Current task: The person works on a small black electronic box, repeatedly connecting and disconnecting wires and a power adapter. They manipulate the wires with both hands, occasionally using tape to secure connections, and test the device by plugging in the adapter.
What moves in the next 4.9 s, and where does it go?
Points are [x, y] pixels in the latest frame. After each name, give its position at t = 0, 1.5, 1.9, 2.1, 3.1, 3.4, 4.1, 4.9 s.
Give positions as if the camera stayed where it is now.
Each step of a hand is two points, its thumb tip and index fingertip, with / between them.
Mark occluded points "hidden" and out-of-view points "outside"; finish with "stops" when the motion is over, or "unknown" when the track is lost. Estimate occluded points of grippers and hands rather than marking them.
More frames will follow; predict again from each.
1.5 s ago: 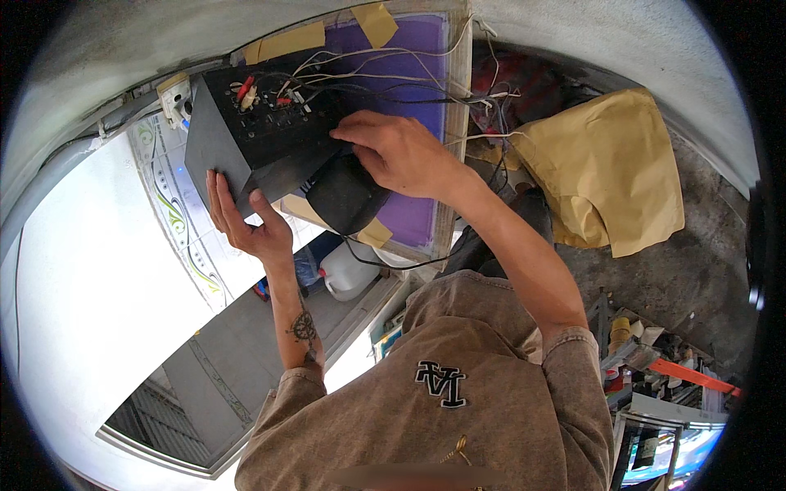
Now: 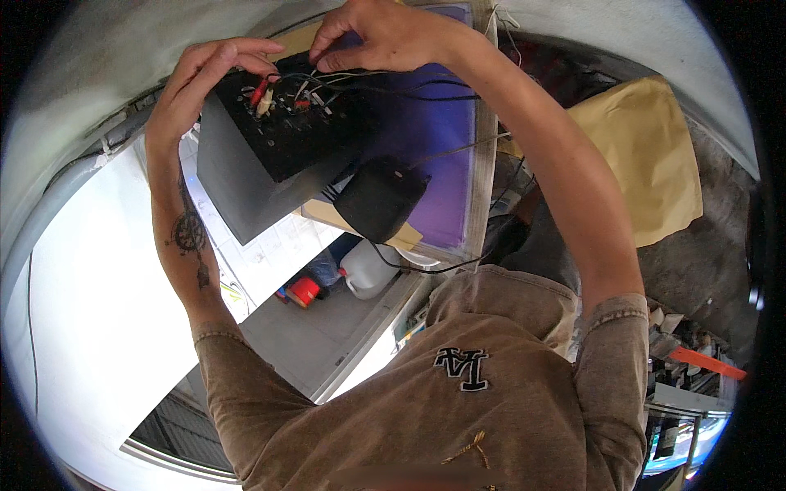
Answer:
thin white speaker wire: [350, 75] [372, 80] stops
left hand: [229, 45]/[271, 50] [229, 73]/[296, 63] [234, 70]/[293, 65] [237, 72]/[295, 61] [242, 71]/[289, 65] [243, 66]/[287, 67] stops
right hand: [329, 66]/[320, 57] [317, 76]/[329, 71] [322, 72]/[334, 67] [321, 71]/[333, 69] [321, 77]/[323, 73] [320, 78]/[320, 73] [305, 78]/[324, 73] [318, 77]/[331, 76]

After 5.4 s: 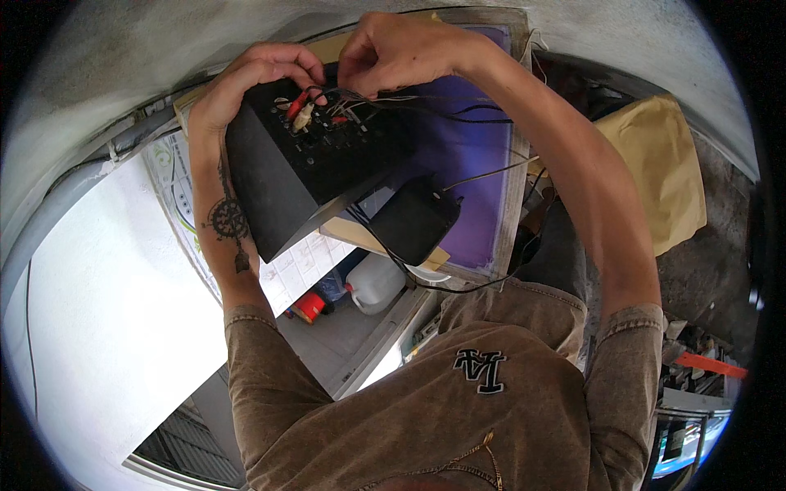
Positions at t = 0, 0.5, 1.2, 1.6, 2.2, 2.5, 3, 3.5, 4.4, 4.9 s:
thin white speaker wire: [403, 97] [403, 99] [399, 102] [401, 100] [405, 97] [405, 97] [402, 97] [399, 94] [437, 67] [436, 66]
left hand: [279, 74]/[313, 79] [279, 76]/[313, 82] [280, 76]/[312, 82] [279, 78]/[313, 79] [273, 81]/[316, 79] [270, 80]/[316, 71] [274, 79]/[318, 71] [300, 60]/[321, 62] [354, 82]/[358, 73] [357, 78]/[365, 70]
right hand: [353, 89]/[356, 90] [353, 91]/[368, 91] [341, 90]/[372, 96] [340, 94]/[364, 99] [359, 81]/[367, 83] [359, 92]/[355, 88] [355, 90]/[353, 85] [358, 88]/[348, 76] [377, 215]/[366, 119] [360, 197]/[349, 116]

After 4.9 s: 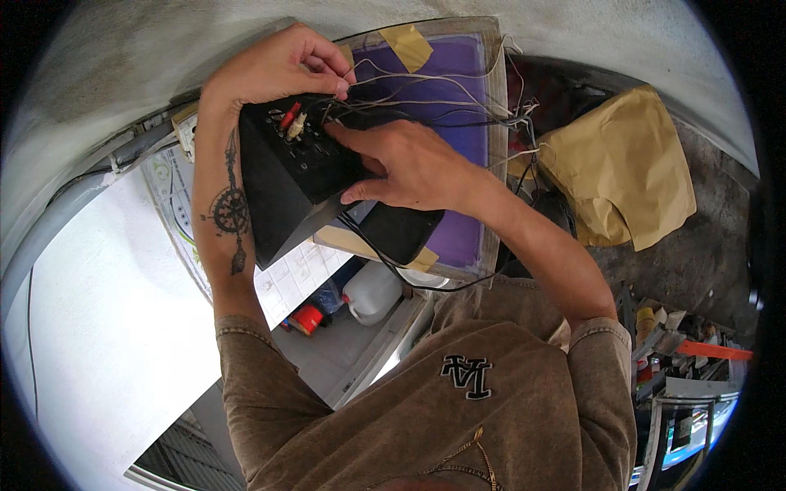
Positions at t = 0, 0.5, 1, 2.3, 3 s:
black electronic speaker box: [303, 172] [303, 171] [303, 169] [276, 183] [276, 183]
thin white speaker wire: [415, 76] [414, 75] [423, 60] [476, 42] [516, 166]
left hand: [343, 91]/[350, 83] [344, 90]/[352, 81] [344, 64]/[354, 54] [458, 108]/[446, 73] [445, 150]/[449, 117]
right hand: [349, 201]/[336, 126] [350, 200]/[339, 136] [349, 201]/[333, 131] [506, 65]/[488, 55] [553, 95]/[528, 81]

